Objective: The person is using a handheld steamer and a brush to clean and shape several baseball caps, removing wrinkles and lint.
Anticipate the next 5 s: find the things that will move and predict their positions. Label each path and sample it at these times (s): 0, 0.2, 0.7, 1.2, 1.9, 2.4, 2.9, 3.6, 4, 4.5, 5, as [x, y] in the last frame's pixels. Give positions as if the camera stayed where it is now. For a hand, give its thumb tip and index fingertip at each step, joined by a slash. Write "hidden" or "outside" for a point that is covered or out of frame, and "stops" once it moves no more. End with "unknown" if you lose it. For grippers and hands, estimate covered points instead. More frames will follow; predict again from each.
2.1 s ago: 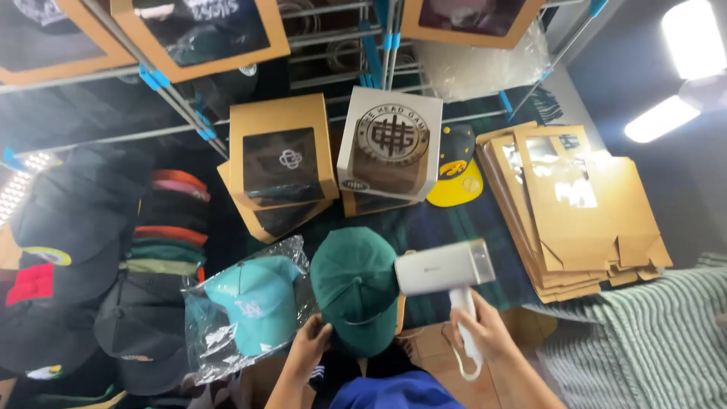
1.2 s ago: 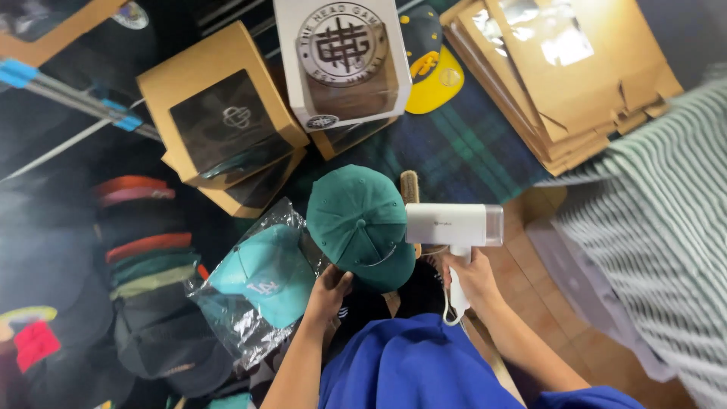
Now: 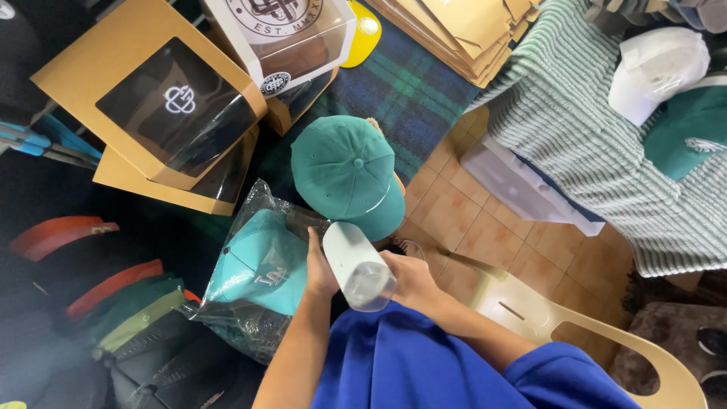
white handheld steamer: [358, 266] [415, 241] [433, 177] [411, 87] [403, 79] stops
wooden brush: [389, 159] [389, 159] [389, 159] [389, 159] [389, 159] [383, 144] [366, 103] [360, 131] [357, 106] [376, 100] [320, 122]
dark green baseball cap: [346, 175] [346, 175] [350, 178] [347, 182] [354, 173] [361, 169] [357, 170] [358, 175] [357, 170] [358, 173] [357, 177]
left hand: [312, 227]/[347, 224] [320, 227]/[349, 227] [341, 227]/[345, 229] [341, 221]/[356, 223] [317, 209]/[305, 214] [358, 144]/[338, 127] [347, 162]/[331, 138] [348, 164]/[327, 143] [348, 161]/[329, 139] [325, 169]/[305, 152] [324, 208]/[304, 197]
right hand: [365, 290]/[371, 271] [418, 261]/[413, 243] [418, 198]/[426, 209] [406, 105]/[420, 107] [405, 174]/[410, 163] [385, 174]/[387, 167] [393, 124]/[382, 110] [395, 142]/[377, 130] [376, 124]/[367, 125] [402, 113]/[383, 102] [342, 112]/[347, 113]

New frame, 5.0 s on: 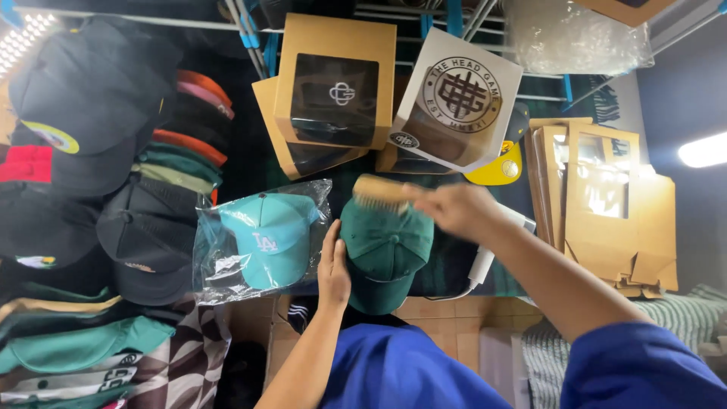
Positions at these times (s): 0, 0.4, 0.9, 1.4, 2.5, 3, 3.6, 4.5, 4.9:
wooden brush: [386, 192] [342, 175] [294, 206] [431, 232] [434, 239] [414, 261] [317, 261] [397, 297] [417, 275]
left hand: [338, 243]/[336, 222] [348, 269]/[345, 257] [348, 268]/[348, 268] [346, 272]/[346, 273] [342, 270]/[341, 273] [346, 265]/[348, 265] [344, 282]/[344, 279] [339, 280]/[343, 269] [341, 280]/[347, 271]
right hand: [415, 201]/[420, 206] [376, 179]/[391, 179] [324, 209]/[340, 201] [448, 260]/[445, 249] [431, 266]/[437, 253] [403, 307]/[424, 287] [347, 288]/[335, 276] [382, 328]/[403, 312] [400, 308]/[419, 289]

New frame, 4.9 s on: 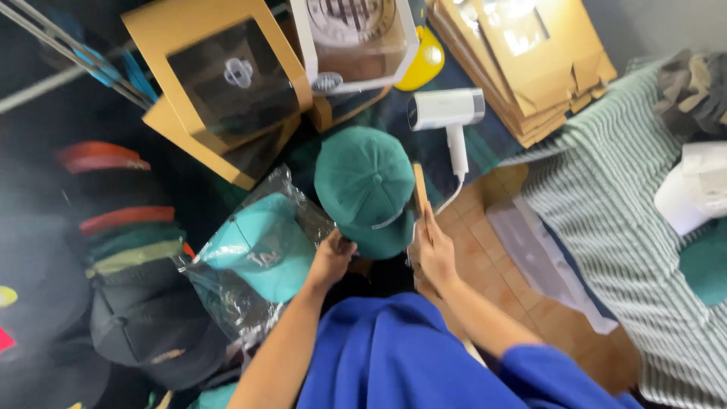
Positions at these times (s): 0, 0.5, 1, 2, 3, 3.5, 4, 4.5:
white handheld steamer: [448, 114] [448, 114] [448, 114] [440, 111] [444, 101] [392, 77] [376, 85] [340, 122]
wooden brush: [420, 193] [372, 253] [433, 174] [426, 153] stops
dark green baseball cap: [366, 189] [366, 191] [367, 192] [388, 174] [388, 173] [385, 177] [381, 183] [380, 189]
left hand: [357, 243]/[356, 233] [351, 256]/[360, 237] [359, 237]/[359, 233] [365, 152]/[349, 137] [359, 153]/[348, 137] [354, 160]/[333, 146] [362, 174]/[319, 158] [366, 179]/[316, 164]
right hand: [422, 231]/[427, 205] [405, 262]/[391, 254] [446, 195]/[440, 206] [464, 155]/[453, 137] [474, 131]/[466, 105] [435, 107]/[427, 81] [412, 115]/[407, 86] [392, 135]/[363, 105]

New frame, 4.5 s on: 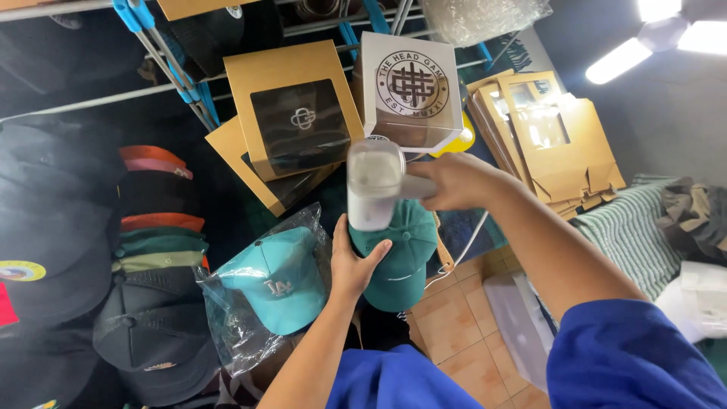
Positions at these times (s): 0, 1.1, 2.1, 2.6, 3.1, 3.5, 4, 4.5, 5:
white handheld steamer: [377, 184] [425, 170] [492, 219] [496, 219] [488, 259] [456, 306] [378, 328] [463, 305] [486, 256]
left hand: [389, 240]/[343, 213] [385, 242]/[338, 224] [377, 234]/[343, 218] [379, 235]/[344, 217] [383, 238]/[344, 220] [342, 245]/[346, 255] [325, 255]/[357, 266] [330, 259]/[359, 270] [352, 264]/[364, 266]
right hand: [423, 207]/[401, 174] [447, 206]/[447, 170] [470, 260]/[463, 247] [470, 246]/[461, 245] [457, 280]/[464, 287] [431, 320]/[432, 330] [390, 330]/[391, 332] [443, 321]/[445, 329] [456, 272]/[456, 274]

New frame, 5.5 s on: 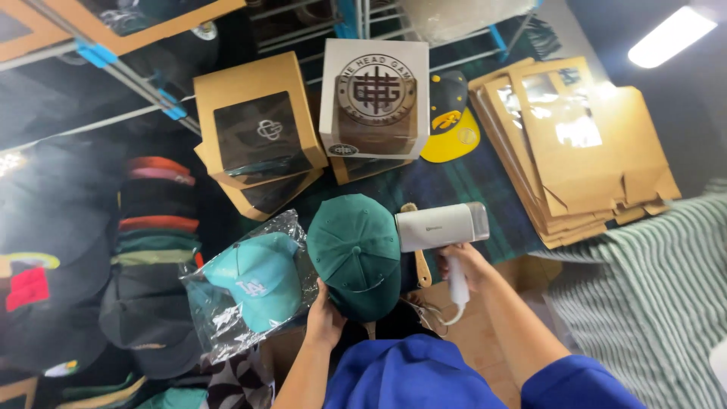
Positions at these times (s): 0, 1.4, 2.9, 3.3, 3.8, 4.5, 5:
white handheld steamer: [444, 231] [446, 193] stops
wooden brush: [419, 259] [409, 226] [358, 191] [310, 190] [300, 206] [409, 251] [325, 298]
dark green baseball cap: [356, 254] [356, 254] [360, 253] [360, 253] [363, 253] [363, 250] [367, 244]
left hand: [318, 277]/[336, 271] [322, 278]/[334, 278] [329, 276]/[340, 280] [327, 279]/[338, 288] [336, 289]/[340, 293] [335, 290]/[339, 296] [338, 296]/[344, 295]
right hand: [440, 253]/[443, 253] [418, 268]/[412, 234] [383, 193]/[375, 182] [327, 196]/[334, 188] [300, 202]/[310, 200] [411, 267]/[416, 254] [340, 317]/[342, 311]

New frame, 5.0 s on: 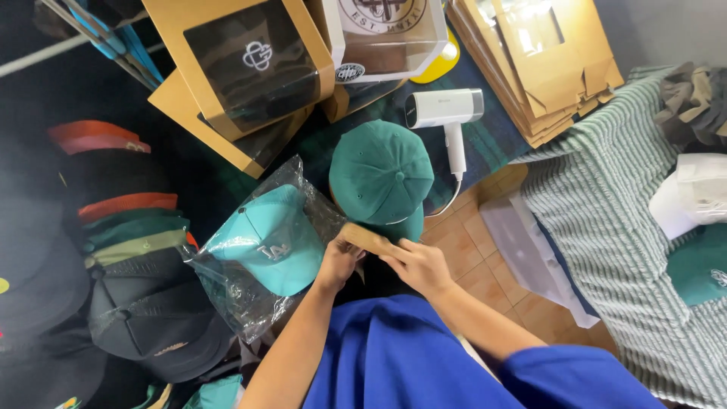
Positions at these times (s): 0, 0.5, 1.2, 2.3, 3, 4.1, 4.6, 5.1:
wooden brush: [366, 240] [432, 233] [433, 191] [445, 152] stops
dark green baseball cap: [382, 180] [383, 187] [374, 191] [398, 182] [472, 219] [390, 215] [387, 211] [405, 206]
left hand: [365, 239]/[369, 236] [365, 243]/[366, 242] [360, 240]/[355, 240] [400, 221]/[337, 178] [455, 266]/[431, 231] [344, 213]/[344, 213] [336, 210]/[338, 220] [401, 184]/[332, 185]
right hand: [384, 254]/[384, 249] [442, 258]/[446, 243] [432, 201]/[428, 187] [432, 168]/[417, 127] [499, 163]/[486, 170] [425, 169]/[420, 168] [420, 163]/[417, 173] [416, 163]/[420, 140]

